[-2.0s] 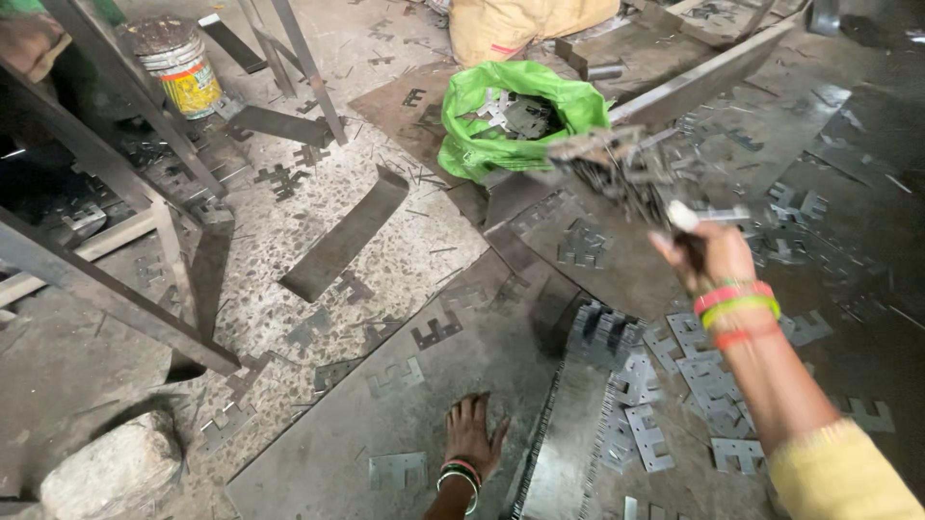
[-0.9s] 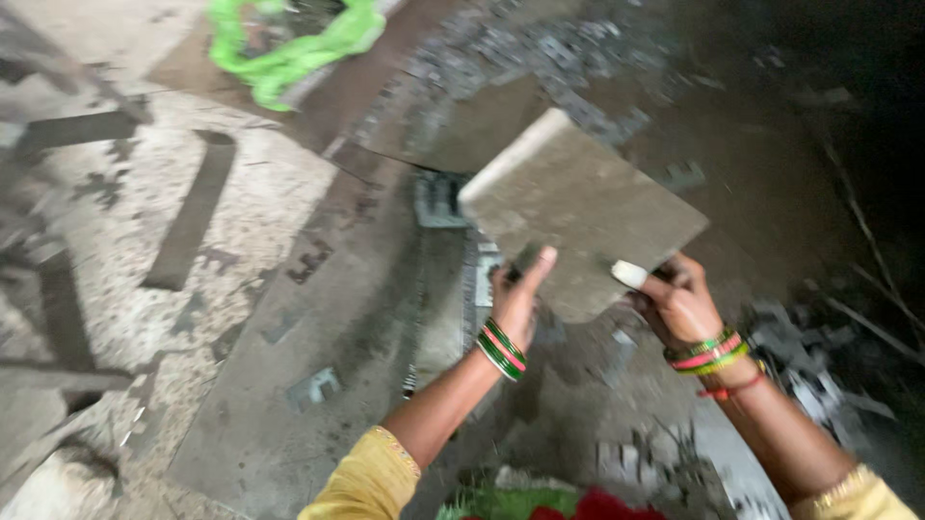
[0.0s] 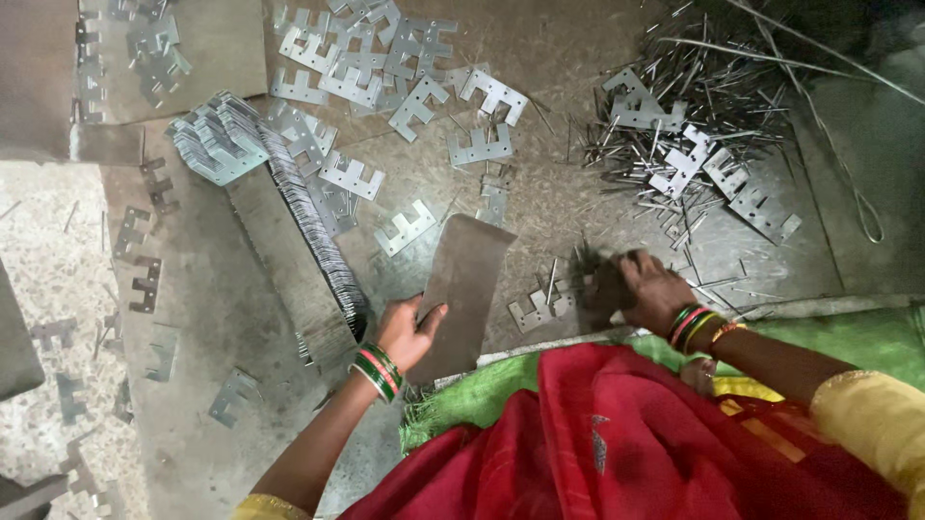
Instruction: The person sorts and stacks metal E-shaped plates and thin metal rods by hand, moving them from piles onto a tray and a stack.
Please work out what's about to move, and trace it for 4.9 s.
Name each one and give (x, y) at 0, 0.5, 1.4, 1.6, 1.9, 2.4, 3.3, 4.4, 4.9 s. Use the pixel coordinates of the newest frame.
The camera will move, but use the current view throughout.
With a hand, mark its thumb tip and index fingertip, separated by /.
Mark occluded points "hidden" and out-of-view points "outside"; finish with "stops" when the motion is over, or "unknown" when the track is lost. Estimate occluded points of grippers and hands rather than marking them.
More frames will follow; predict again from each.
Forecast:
flat metal sheet tray: (462, 293) (483, 271) (559, 219) (568, 215) (562, 214) (567, 216) (560, 217) (553, 213) (562, 219)
bunch of E-shaped plates and rods: (691, 162) (691, 162) (691, 162) (656, 163) (626, 170) (620, 195) (571, 187) (567, 203) (564, 203)
E-shaped metal plate: (596, 277) (555, 291) (749, 168) (706, 175) (665, 200) (669, 274) (620, 194) (683, 179) (588, 186)
left hand: (444, 306)/(424, 309) (466, 281)/(454, 279) (537, 229)/(521, 224) (548, 228)/(535, 222) (544, 227)/(534, 221) (546, 230)/(536, 222) (543, 229)/(529, 217) (539, 233)/(524, 219) (534, 237)/(522, 216)
right hand: (626, 315)/(621, 258) (591, 316)/(545, 313) (759, 185)/(781, 169) (708, 196)/(729, 181) (666, 202)/(672, 198) (705, 289)/(685, 268) (631, 205)/(634, 187) (675, 185)/(682, 171) (606, 205)/(607, 175)

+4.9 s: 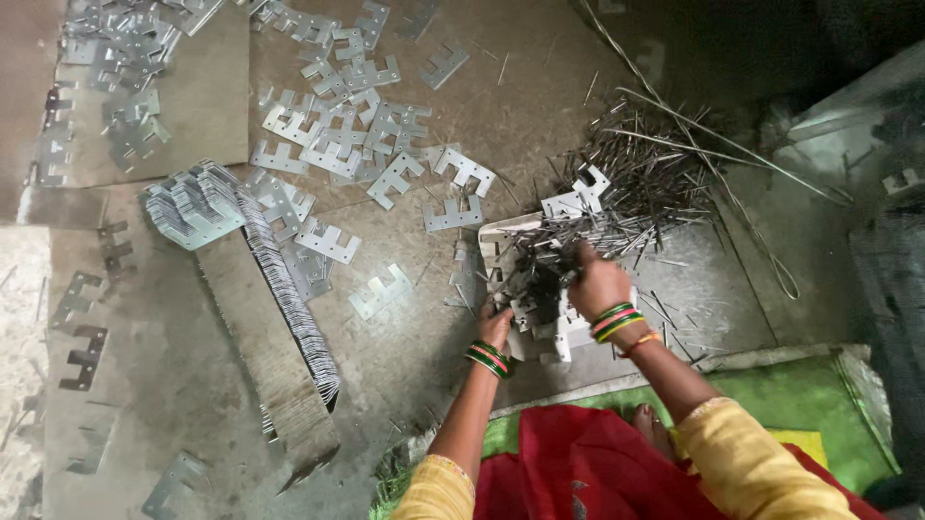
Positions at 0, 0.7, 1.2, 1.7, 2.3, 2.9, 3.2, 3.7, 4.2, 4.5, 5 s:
flat metal sheet tray: (538, 286) (536, 234) (380, 207) outside (45, 137) (410, 280) (422, 319) (437, 309) (443, 302) (446, 296) (461, 272)
bunch of E-shaped plates and rods: (546, 274) (539, 245) (361, 219) outside outside hidden hidden hidden hidden hidden hidden
bundle of long metal wires: (704, 156) (704, 156) (704, 156) (704, 156) (704, 156) (704, 156) (704, 156) (719, 132) (808, 62) (777, 81) (777, 81)
E-shaped metal plate: (650, 61) (650, 61) (650, 61) (650, 61) (650, 61) (650, 61) (650, 61) (650, 61) (650, 61) (650, 61) (622, 37)
left hand: (513, 303)/(500, 284) (507, 274)/(501, 255) (270, 312)/(269, 282) (212, 412)/(166, 388) (199, 422)/(149, 381) (379, 287)/(369, 279) (397, 314)/(388, 304) (415, 314)/(408, 304) (420, 313)/(409, 304) (423, 309)/(411, 302) (442, 278)/(431, 273)
right hand: (581, 275)/(580, 248) (607, 290)/(591, 277) (482, 241)/(480, 231) outside (100, 106)/(121, 127) (596, 222)/(599, 204) (692, 202)/(706, 194) (684, 172)/(705, 139) (771, 81)/(829, 55) (638, 68)/(649, 42) (611, 63)/(641, 46)

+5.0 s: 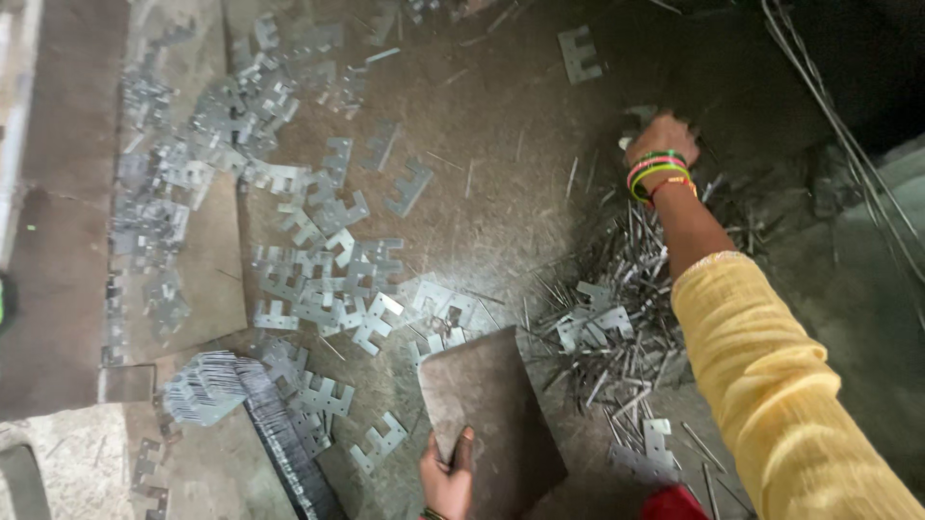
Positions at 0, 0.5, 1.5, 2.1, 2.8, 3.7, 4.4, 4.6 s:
flat metal sheet tray: (488, 419) (512, 388) (522, 395) (531, 394) (534, 395) (550, 393) (569, 421) (515, 420)
large bunch of thin metal rods: (629, 296) (629, 296) (613, 331) (575, 361) (581, 365) (582, 382) (588, 388) (537, 372)
E-shaped metal plate: (639, 124) (632, 150) (677, 299) (608, 373) (626, 299) (615, 348) hidden hidden
left hand: (467, 433)/(458, 421) (501, 391)/(485, 378) (502, 423)/(476, 392) (523, 419)/(495, 392) (536, 451)/(507, 419) (536, 450)/(528, 420) (553, 468)/(552, 454) (497, 479)/(498, 459)
right hand: (633, 147)/(667, 121) (637, 169)/(664, 149) (689, 322)/(679, 301) (613, 382)/(608, 362) (645, 309)/(643, 302) (641, 384)/(633, 350) (598, 518)/(589, 495) (564, 501)/(558, 483)

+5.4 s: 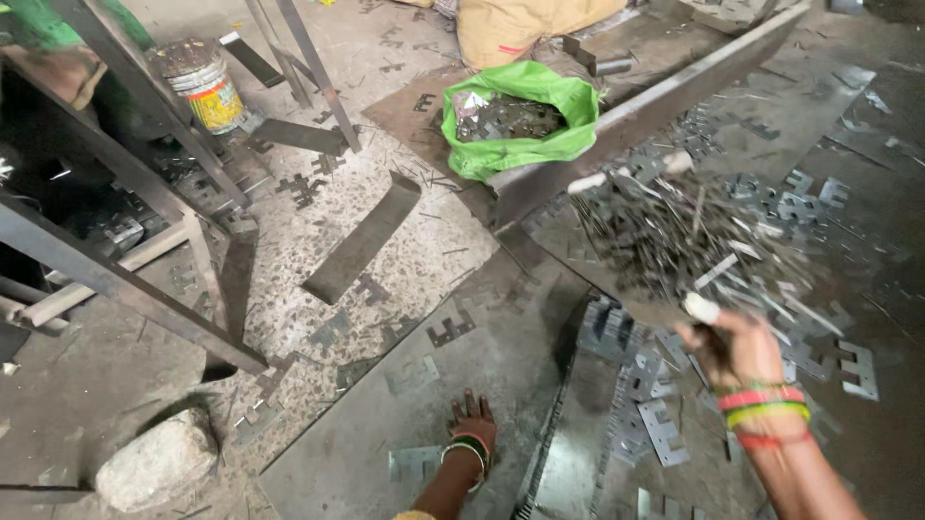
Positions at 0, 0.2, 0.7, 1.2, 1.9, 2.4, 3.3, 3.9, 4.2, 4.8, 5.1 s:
flat metal sheet tray: (672, 246) (568, 115) (709, 201) outside (808, 503) outside outside outside outside outside outside
large bunch of thin metal rods: (679, 243) (552, 111) (534, 77) stops
left hand: (488, 436)/(483, 390) (492, 431)/(484, 393) (494, 439)/(485, 375) outside outside/(764, 500) outside outside outside outside outside outside
right hand: (711, 309)/(700, 305) (590, 119)/(588, 113) (742, 234)/(743, 238) outside outside outside outside outside outside outside outside

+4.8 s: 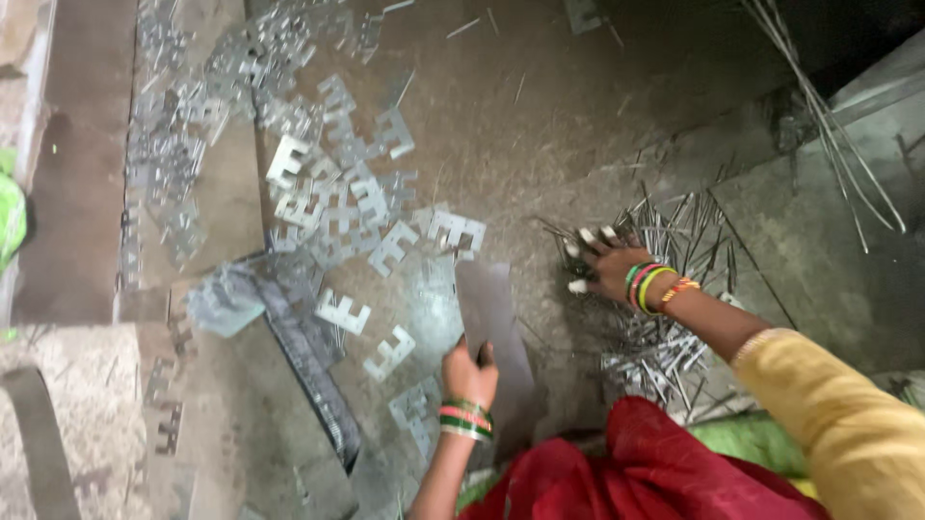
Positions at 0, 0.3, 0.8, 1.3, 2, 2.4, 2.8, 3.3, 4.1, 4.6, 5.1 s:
flat metal sheet tray: (491, 339) (466, 337) (429, 380) (373, 428) (473, 357) (543, 305) (540, 310) (540, 316) (543, 339) (515, 336) (500, 342)
small bunch of thin metal rods: (658, 296) (652, 293) (653, 275) (651, 279) (651, 279) (618, 290) (596, 279) (595, 286) (596, 312) (566, 311) (533, 311)
E-shaped metal plate: hidden (737, 323) (737, 323) (737, 323) (759, 315) (666, 295) (718, 237) (699, 186) (648, 245) hidden hidden
left hand: (488, 343)/(477, 334) (463, 349)/(448, 358) (425, 385)/(412, 373) (368, 441)/(359, 443) (459, 365)/(445, 358) (526, 311)/(511, 303) (520, 341)/(501, 323) (519, 347)/(500, 329) (528, 367)/(505, 352) (475, 393)/(466, 381) (492, 370)/(479, 367)
right hand: (578, 282)/(574, 239) (658, 346)/(646, 326) (654, 359)/(626, 335) (498, 394)/(467, 394) (778, 324)/(785, 315) (671, 301)/(678, 292) (724, 241)/(730, 233) (698, 196)/(705, 188) (654, 269)/(660, 269) unknown

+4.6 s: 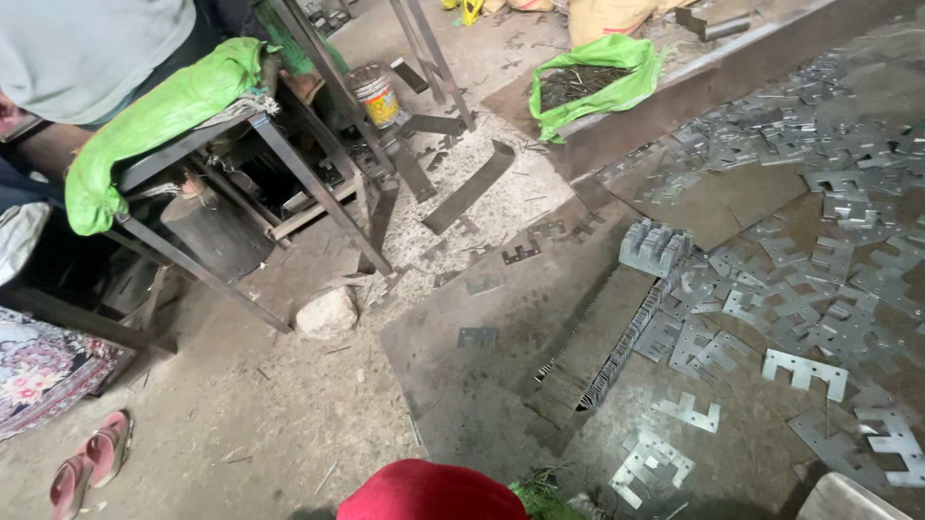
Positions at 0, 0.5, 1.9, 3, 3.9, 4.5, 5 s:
flat metal sheet tray: (853, 500) (810, 482) outside outside outside stops
small bunch of thin metal rods: outside (859, 517) outside outside outside outside outside
left hand: (744, 467)/(741, 453) (770, 480)/(754, 464) outside/(785, 490) (784, 503)/(785, 469) (776, 499)/(784, 473) stops

